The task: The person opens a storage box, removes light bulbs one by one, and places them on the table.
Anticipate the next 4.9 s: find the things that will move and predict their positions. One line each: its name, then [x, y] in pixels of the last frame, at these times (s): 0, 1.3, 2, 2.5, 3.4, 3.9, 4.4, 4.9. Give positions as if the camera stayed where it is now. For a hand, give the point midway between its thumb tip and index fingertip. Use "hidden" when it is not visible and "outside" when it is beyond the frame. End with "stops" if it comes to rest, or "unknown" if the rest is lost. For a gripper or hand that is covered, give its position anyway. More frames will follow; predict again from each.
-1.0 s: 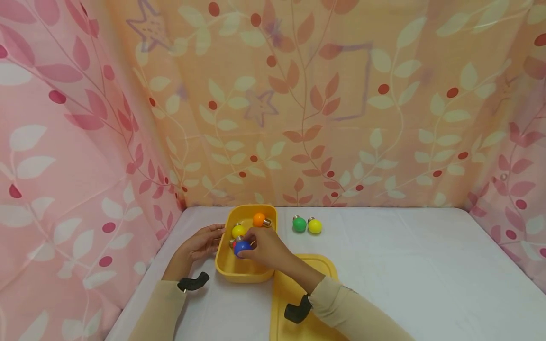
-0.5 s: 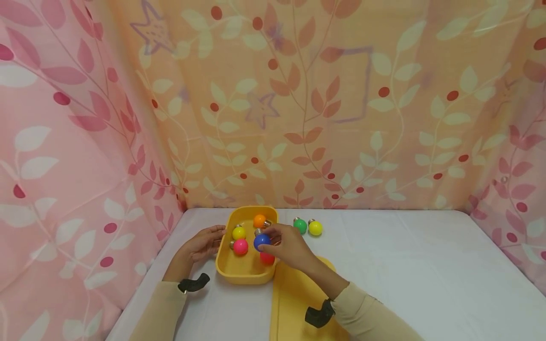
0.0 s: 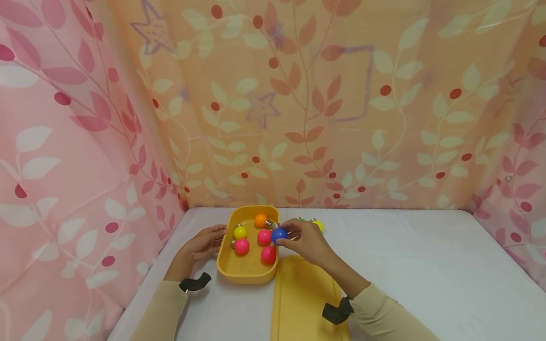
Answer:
blue light bulb: [279, 236] [310, 216] [330, 207] [333, 214] [331, 226] stops
right hand: [277, 236] [309, 214] [331, 205] [334, 212] [332, 223] [331, 224] [333, 223] [337, 220]

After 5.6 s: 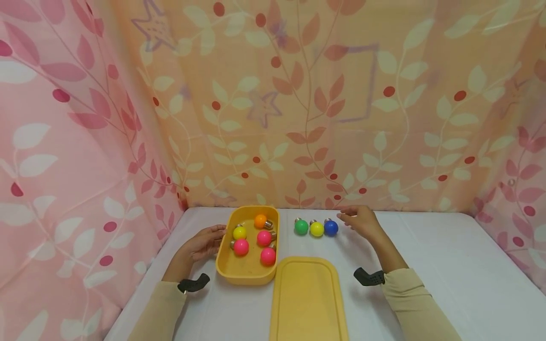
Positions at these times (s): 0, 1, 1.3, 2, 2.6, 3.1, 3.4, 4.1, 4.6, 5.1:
right hand: [339, 214] [300, 230] [275, 238] [244, 246] [237, 252] [231, 254] [230, 254] [231, 255] [237, 251] [245, 246]

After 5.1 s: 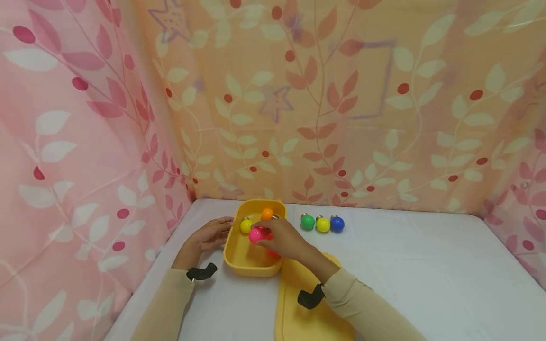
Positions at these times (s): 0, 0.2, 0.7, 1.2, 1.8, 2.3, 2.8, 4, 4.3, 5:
pink light bulb: [256, 235] [263, 233] [282, 232] [302, 229] [327, 225] [341, 218] [347, 217] [354, 223] stops
right hand: [253, 239] [259, 236] [279, 233] [300, 231] [326, 227] [340, 218] [346, 215] [356, 223] stops

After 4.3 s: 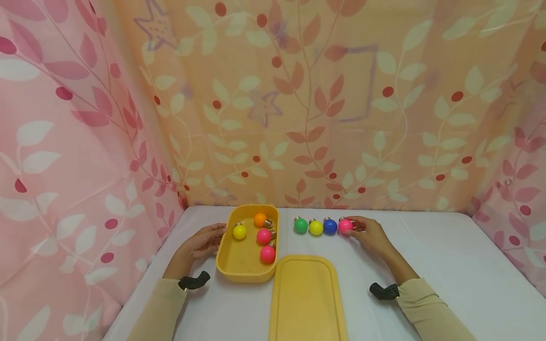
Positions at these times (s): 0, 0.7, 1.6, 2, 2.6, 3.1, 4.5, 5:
right hand: [347, 226] [345, 227] [348, 226] [354, 220] [348, 210] [324, 221] [256, 257] [262, 255]

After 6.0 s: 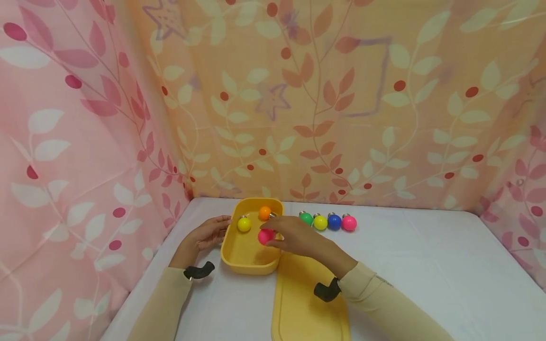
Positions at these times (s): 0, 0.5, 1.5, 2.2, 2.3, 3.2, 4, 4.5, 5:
pink light bulb: [265, 237] [283, 229] [307, 236] [309, 240] [309, 240] [309, 239] [308, 240] [308, 240] hidden
right hand: [261, 241] [283, 231] [304, 239] [307, 241] [307, 242] [311, 240] [316, 227] [296, 236] [269, 234]

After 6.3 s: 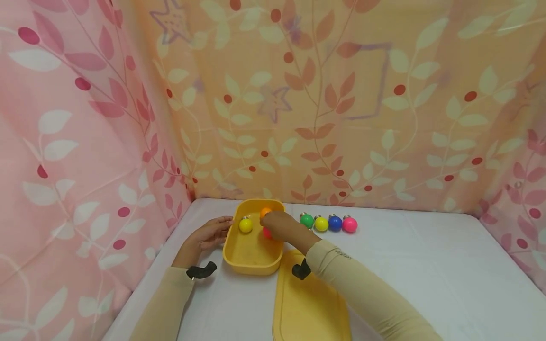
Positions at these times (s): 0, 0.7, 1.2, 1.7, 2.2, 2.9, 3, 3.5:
pink light bulb: [267, 232] [264, 231] [261, 228] [264, 225] [270, 223] [285, 223] [287, 224] [295, 229]
right hand: [266, 231] [263, 228] [260, 231] [261, 230] [266, 227] [283, 225] [285, 226] [294, 230]

